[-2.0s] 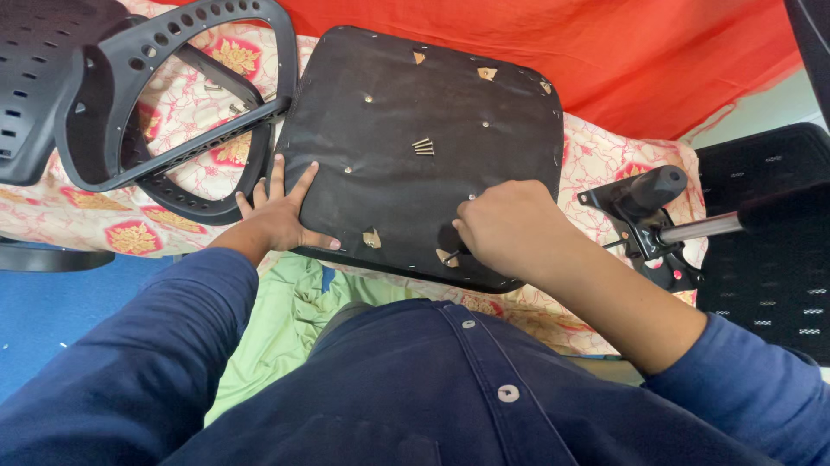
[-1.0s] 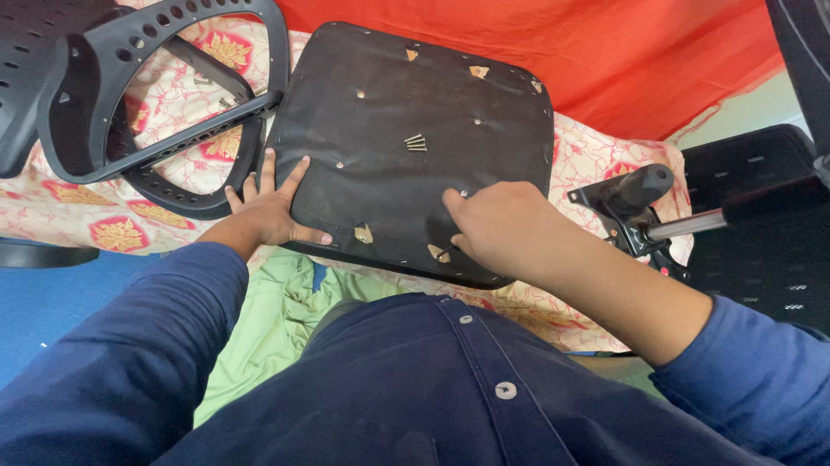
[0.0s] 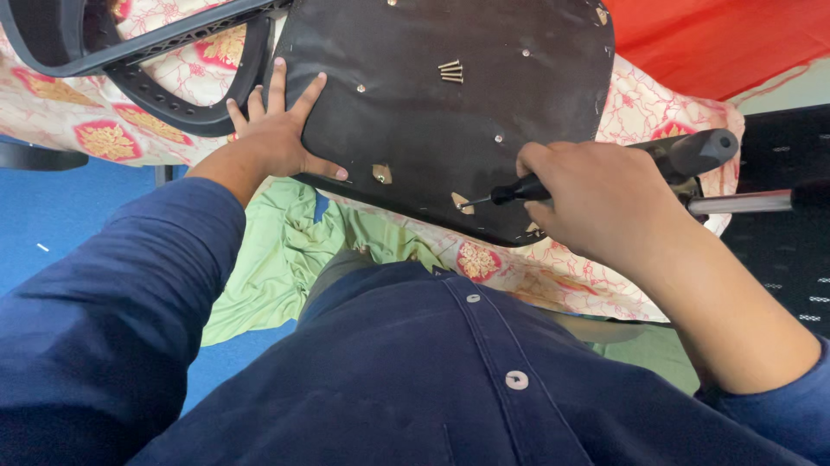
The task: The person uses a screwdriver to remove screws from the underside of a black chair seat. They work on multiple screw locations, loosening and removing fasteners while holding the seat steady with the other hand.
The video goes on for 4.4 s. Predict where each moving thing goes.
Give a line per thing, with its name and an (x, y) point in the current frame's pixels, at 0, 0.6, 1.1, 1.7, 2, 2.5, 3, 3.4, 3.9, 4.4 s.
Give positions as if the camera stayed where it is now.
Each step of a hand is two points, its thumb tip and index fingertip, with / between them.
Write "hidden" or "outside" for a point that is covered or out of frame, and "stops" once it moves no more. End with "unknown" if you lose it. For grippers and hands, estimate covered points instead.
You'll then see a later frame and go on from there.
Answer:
black-handled screwdriver: (521, 190) (500, 199) (493, 199) (517, 195) (510, 196) (517, 206) (498, 191) (498, 195) (574, 195) (630, 214)
left hand: (343, 185)/(324, 76) (344, 187)/(323, 77) (345, 186)/(324, 76) (346, 178)/(325, 71) (347, 175)/(326, 67) (343, 178)/(323, 67) (343, 183)/(325, 74) (344, 180)/(325, 71) (343, 179)/(327, 69) (411, 116)/(396, 73)
right hand: (533, 209)/(539, 180) (486, 203)/(528, 206) (497, 218)/(515, 194) (500, 208)/(536, 194) (513, 216)/(524, 177) (503, 205)/(536, 201) (505, 210)/(526, 186) (483, 208)/(524, 196) (566, 199)/(599, 203) (627, 216)/(657, 219)

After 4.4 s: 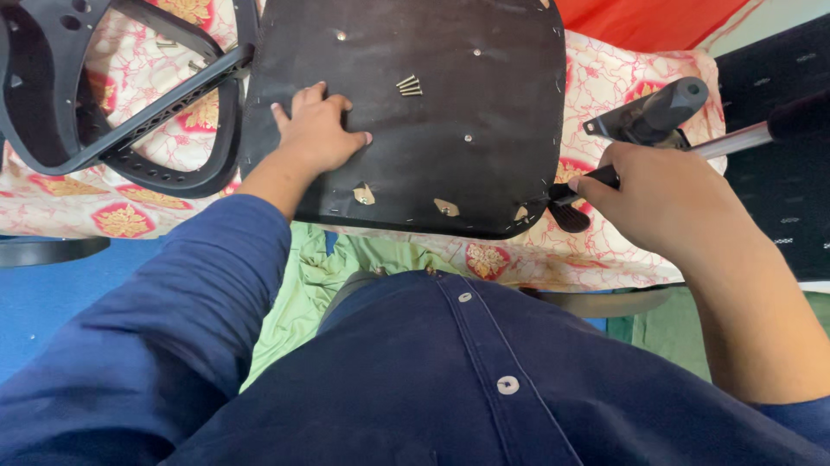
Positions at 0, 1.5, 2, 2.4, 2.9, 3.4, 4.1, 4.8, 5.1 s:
black-handled screwdriver: (586, 183) (618, 224) (639, 221) (644, 226) (639, 222) (625, 217) (613, 217) (610, 216) (608, 209)
long metal screw: (412, 93) hidden (524, 207) (523, 212) (531, 216) stops
left hand: (369, 141)/(347, 106) (383, 89)/(390, 84) (525, 202)/(523, 196) (525, 209)/(523, 206) (531, 224)/(527, 217) stops
right hand: (581, 186)/(614, 181) (614, 232)/(650, 228) (644, 228)/(677, 221) (645, 236)/(684, 232) (640, 235)/(678, 225) (625, 227)/(662, 218) (607, 233)/(645, 220) (604, 227)/(641, 217) (602, 216)/(639, 209)

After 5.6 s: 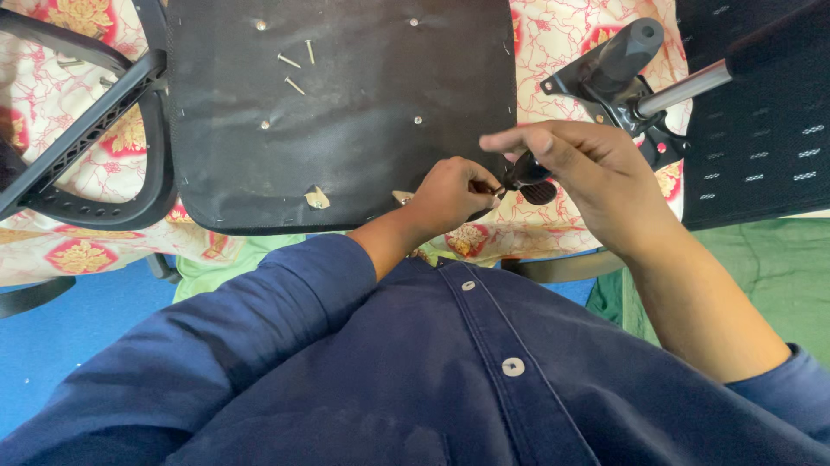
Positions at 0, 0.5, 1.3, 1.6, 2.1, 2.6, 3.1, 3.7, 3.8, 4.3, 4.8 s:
black-handled screwdriver: (533, 168) (552, 160) (546, 162) (548, 161) (555, 165) (540, 173) (533, 176) (532, 160) (532, 165) (547, 160) (548, 167)
long metal screw: (495, 193) (493, 192) (497, 193) (493, 197) (489, 202) (478, 197) (468, 199) (463, 194) (461, 196) (465, 197) (468, 193)
left hand: (495, 203)/(499, 190) (497, 204)/(498, 190) (498, 206)/(496, 191) (479, 202)/(486, 170) (370, 162)/(323, 97) (362, 170)/(309, 95) (358, 180)/(306, 97) (346, 193)/(305, 101) (344, 195)/(307, 102) (342, 196)/(312, 106) (342, 196)/(312, 108)
right hand: (531, 143)/(497, 146) (563, 102)/(577, 122) (580, 101)/(569, 114) (555, 127)/(557, 128) (606, 131)/(566, 142) (569, 115)/(566, 130) (560, 125)/(570, 142) (574, 119)/(556, 136) (566, 121)/(561, 146) (610, 116)/(579, 121) (609, 97)/(600, 116)

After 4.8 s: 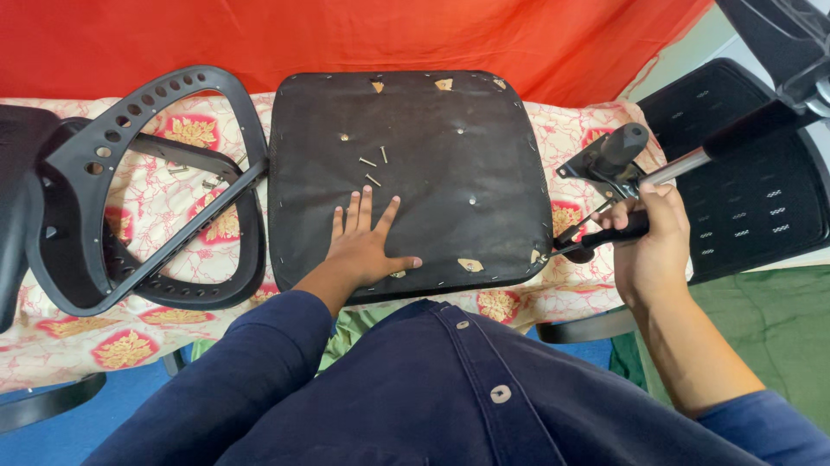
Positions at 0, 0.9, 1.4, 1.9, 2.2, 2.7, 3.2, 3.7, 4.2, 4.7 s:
black-handled screwdriver: (607, 236) (603, 228) (606, 235) (606, 227) (609, 233) (606, 237) (605, 228) (610, 228) (615, 237) (623, 225)
long metal screw: (541, 258) (541, 260) (541, 263) (540, 261) (541, 260) (543, 260) (546, 257) (548, 259) (555, 256) (561, 253)
right hand: (649, 185)/(643, 198) (655, 200)/(615, 199) (637, 193)/(634, 197) (645, 189)/(627, 202) (652, 185)/(636, 201) (637, 202)/(633, 209) (632, 194)/(623, 204) (654, 199)/(625, 194) (642, 204)/(650, 214) (670, 204)/(634, 197)

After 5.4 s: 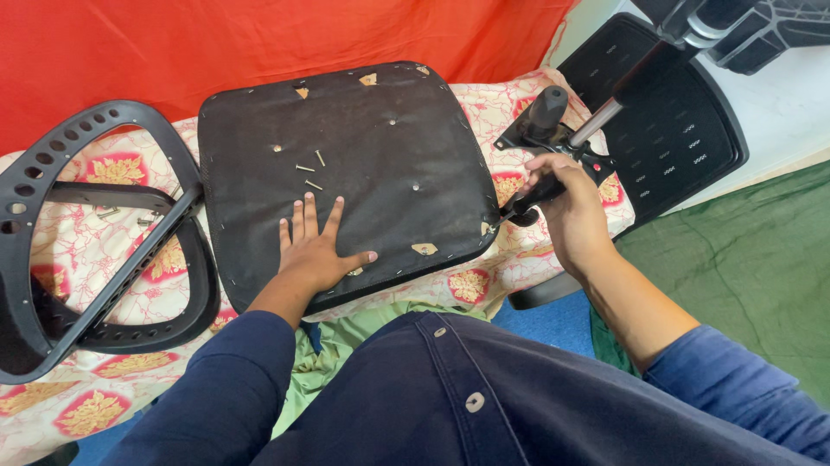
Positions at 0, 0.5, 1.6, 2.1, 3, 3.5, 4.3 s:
right hand: (559, 163)/(536, 168) (562, 155)/(543, 167) (524, 177)/(539, 184) (526, 170)/(527, 178) (518, 170)/(527, 179) (511, 182)/(526, 184) (529, 167)/(541, 169)

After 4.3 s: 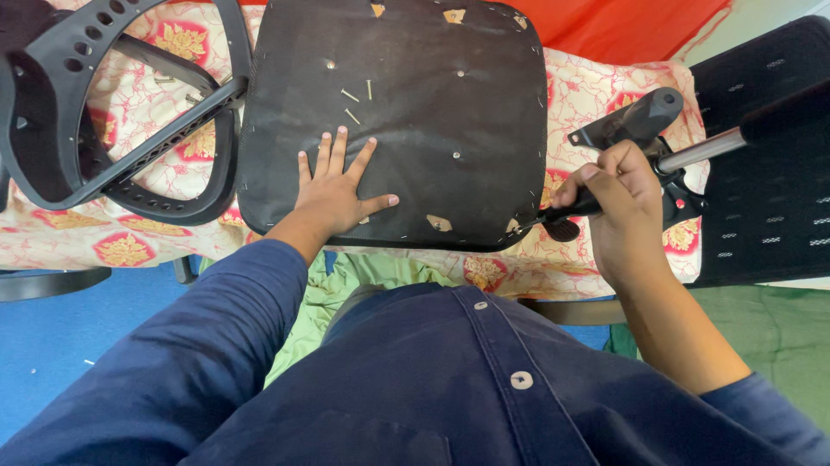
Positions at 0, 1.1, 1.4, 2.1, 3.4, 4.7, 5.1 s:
black-handled screwdriver: (573, 208) (577, 197) (565, 191) (571, 196) (566, 220) (556, 225) (569, 217)
long metal screw: (516, 229) (522, 227) (512, 232) (512, 239) (514, 241) (506, 248) (508, 246)
left hand: (398, 203)/(371, 139) (330, 200)/(271, 143) (330, 202)/(266, 144) unknown
right hand: (592, 172)/(606, 178) (604, 148)/(598, 161) (607, 153)/(566, 156) (604, 144)/(569, 159) (577, 182)/(583, 198) (563, 194)/(573, 200) (605, 179)/(566, 184)

